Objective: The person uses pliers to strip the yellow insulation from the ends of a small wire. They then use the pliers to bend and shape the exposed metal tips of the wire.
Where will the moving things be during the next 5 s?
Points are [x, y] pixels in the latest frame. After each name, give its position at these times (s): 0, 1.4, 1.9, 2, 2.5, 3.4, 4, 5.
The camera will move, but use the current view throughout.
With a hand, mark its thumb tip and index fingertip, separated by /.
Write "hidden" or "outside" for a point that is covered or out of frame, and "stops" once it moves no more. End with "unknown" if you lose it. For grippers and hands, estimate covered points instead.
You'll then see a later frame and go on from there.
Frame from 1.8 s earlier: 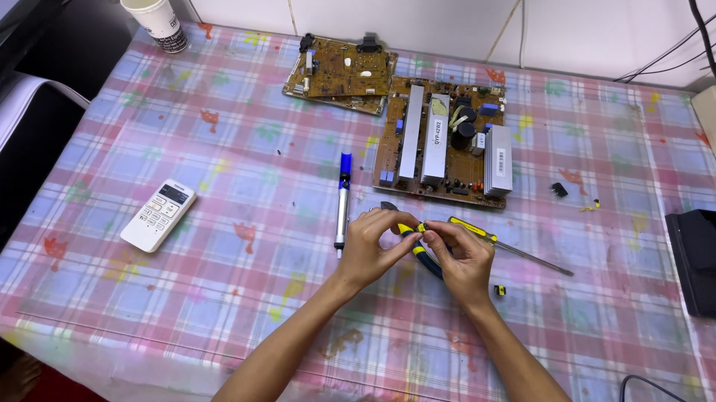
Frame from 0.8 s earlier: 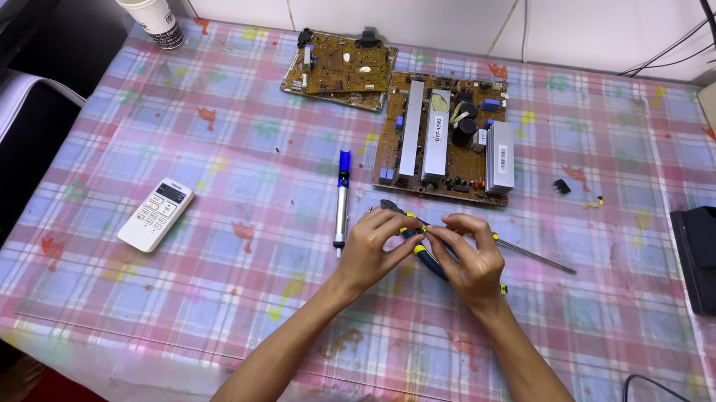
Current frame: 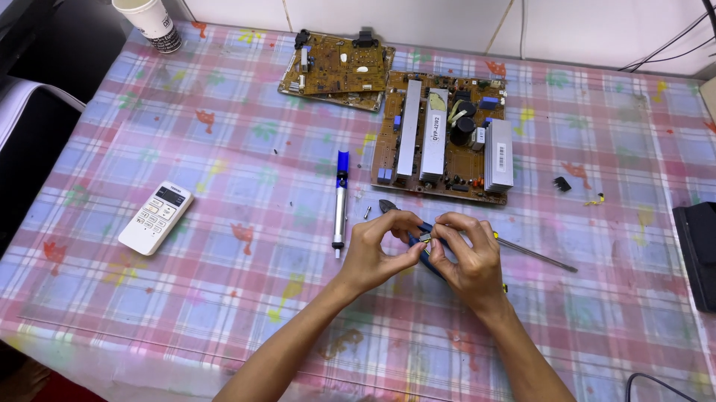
left hand: [427, 244]/[424, 226] [419, 242]/[425, 237] [419, 241]/[425, 234] [420, 242]/[425, 234] [419, 243]/[429, 237] [416, 244]/[428, 240] [417, 245]/[427, 238] [422, 249]/[432, 235]
right hand: [435, 235]/[433, 234] [430, 239]/[431, 234] [430, 236]/[431, 235] [431, 236]/[432, 234] [431, 237]/[431, 234] [431, 237]/[429, 235] [432, 239]/[429, 236] [445, 231]/[448, 226]

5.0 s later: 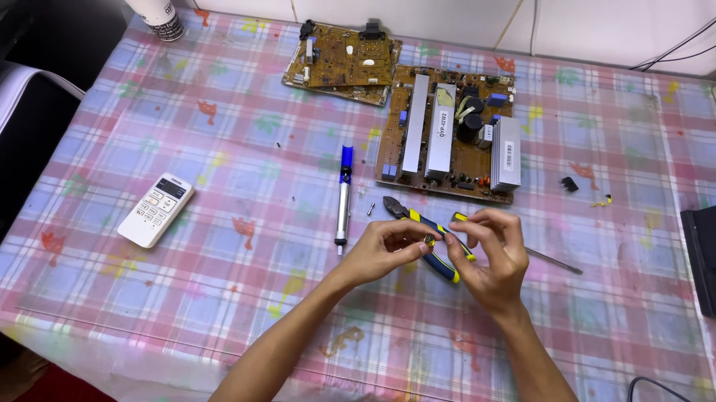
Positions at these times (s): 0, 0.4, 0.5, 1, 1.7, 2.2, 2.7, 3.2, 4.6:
small yellow and black wire coil component: [430, 241] [426, 235] [423, 233] [427, 232] [424, 236] [415, 218] [408, 217] [379, 196] [375, 192]
blue and yellow handled pliers: [421, 224] [421, 224] [421, 224] [421, 224] [421, 224] [421, 227] [425, 227] [449, 211] [419, 253]
left hand: [428, 249]/[438, 235] [426, 243]/[435, 228] [425, 240]/[433, 225] [427, 242]/[432, 225] [424, 244]/[422, 233] [416, 224]/[424, 212] [403, 220]/[416, 215] [371, 200]/[390, 204] [372, 195]/[380, 204]
right hand: [451, 231]/[455, 227] [447, 242]/[433, 242] [448, 241]/[432, 240] [448, 237]/[446, 228] [436, 244]/[431, 235] [413, 263]/[420, 242] [425, 245]/[433, 244] [446, 241]/[445, 258] [429, 275]/[409, 281]

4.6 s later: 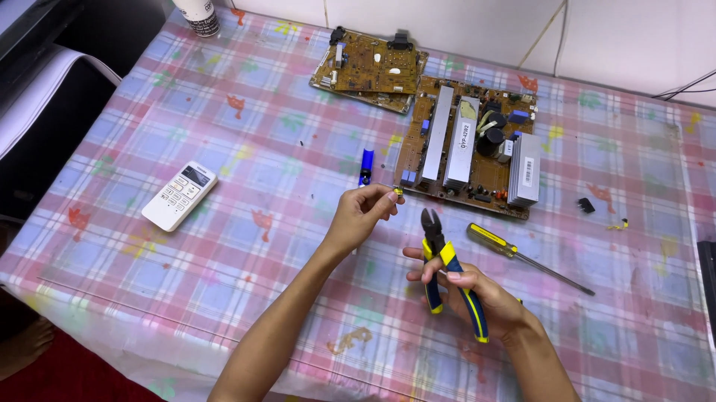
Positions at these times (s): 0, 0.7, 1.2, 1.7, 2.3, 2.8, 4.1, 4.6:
small yellow and black wire coil component: [398, 193] [396, 198] [396, 199] [397, 198] [396, 202] [392, 207] [389, 217] [390, 219]
blue and yellow handled pliers: [440, 255] [447, 241] [448, 246] [441, 234] [423, 236] [413, 245] [417, 254] [417, 256]
left hand: [395, 195]/[402, 205] [394, 198]/[397, 210] [394, 200]/[398, 211] [395, 200]/[399, 212] [390, 200]/[394, 215] [387, 202]/[383, 225] [383, 221]/[383, 230] [384, 223]/[383, 227]
right hand: [447, 277]/[426, 281] [463, 292]/[420, 273] [443, 291]/[419, 278] [425, 297]/[409, 263] [443, 299]/[403, 274] [409, 335]/[388, 261] [408, 311]/[422, 285] [409, 320]/[414, 278]

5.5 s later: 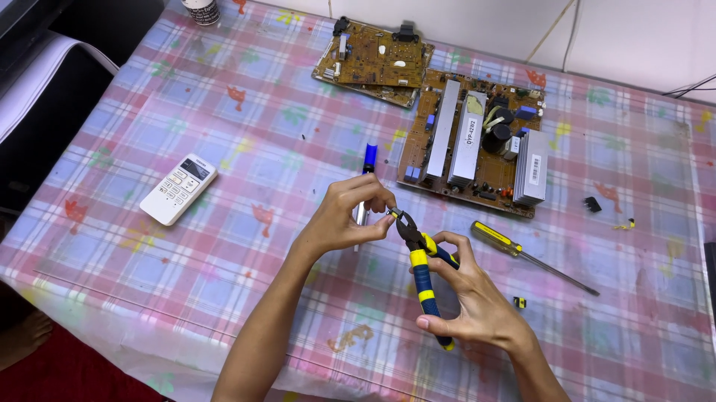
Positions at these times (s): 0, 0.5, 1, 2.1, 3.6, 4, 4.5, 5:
small yellow and black wire coil component: [394, 213] [386, 227] [384, 233] [377, 240] [375, 240] [381, 225] [351, 153] [385, 72]
blue and yellow handled pliers: [423, 252] [419, 262] [415, 268] [414, 273] [412, 275] [411, 263] [381, 188] [413, 129]
left hand: [391, 216]/[391, 210] [382, 232]/[381, 227] [377, 236]/[378, 235] [369, 242]/[375, 241] [370, 243]/[373, 247] [376, 224]/[378, 229] [352, 158]/[353, 143] [387, 77]/[386, 60]
right hand: [416, 321]/[415, 275] [422, 330]/[417, 287] [428, 342]/[407, 293] [464, 333]/[403, 296] [483, 314]/[436, 291] [470, 301]/[412, 239] [461, 210]/[393, 171] [487, 185]/[394, 123]

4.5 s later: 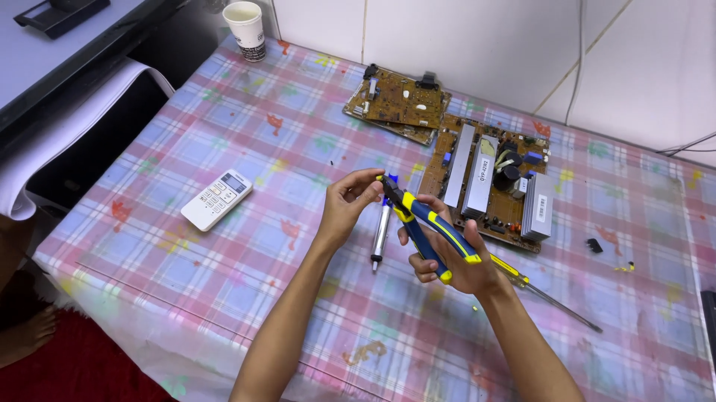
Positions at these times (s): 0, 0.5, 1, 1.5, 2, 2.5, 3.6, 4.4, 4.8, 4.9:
small yellow and black wire coil component: [380, 179] [416, 117] [416, 123] [417, 149] [414, 139] [415, 145] [416, 153] [416, 161] [415, 153] [414, 153]
blue and yellow handled pliers: [408, 209] [442, 160] [449, 156] [464, 173] [454, 170] [456, 170] [460, 177] [457, 182] [453, 177] [452, 176]
left hand: [381, 183]/[383, 170] [422, 118]/[421, 105] [424, 121]/[423, 113] [423, 147]/[430, 140] [419, 141]/[425, 129] [423, 145]/[427, 136] [424, 157]/[427, 143] [419, 165]/[424, 150] [421, 155]/[423, 142] [420, 154]/[423, 142]
right hand: [479, 231]/[418, 196] [504, 208]/[425, 155] [508, 200]/[451, 154] [591, 175]/[476, 142] [535, 195]/[478, 162] [514, 186]/[472, 155] [511, 186]/[487, 193] [505, 192]/[473, 176] [499, 183]/[475, 178] [505, 180]/[475, 175]

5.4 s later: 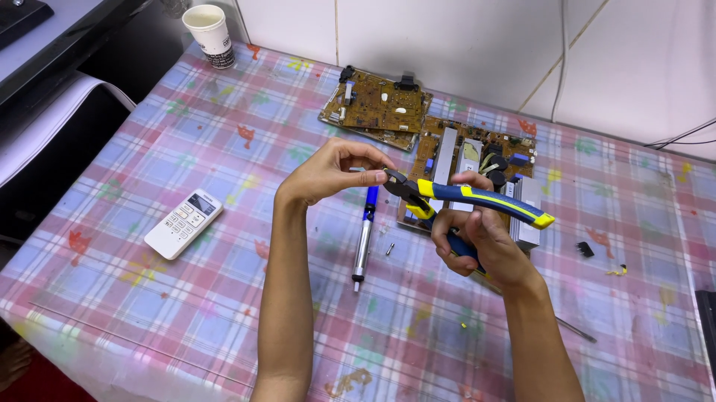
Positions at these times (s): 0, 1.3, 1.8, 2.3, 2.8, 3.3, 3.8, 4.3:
small yellow and black wire coil component: [388, 172] [386, 167] [388, 182] [379, 186] [379, 182] [351, 145] [367, 171] [385, 199]
blue and yellow handled pliers: [425, 199] [401, 205] [398, 220] [394, 224] [392, 225] [438, 249] [442, 252] [482, 263]
left hand: [388, 180]/[393, 167] [411, 201]/[412, 206] [423, 223]/[412, 227] [422, 231]/[403, 226] [427, 235]/[408, 238] [399, 192]/[378, 177] [357, 141]/[358, 134] [380, 202]/[384, 190]
right hand: [480, 211]/[454, 175] [437, 236]/[410, 202] [420, 248]/[417, 224] [405, 272]/[409, 235] [405, 277]/[399, 265] [457, 278]/[426, 258] [457, 286]/[457, 290] [487, 324]/[482, 310]

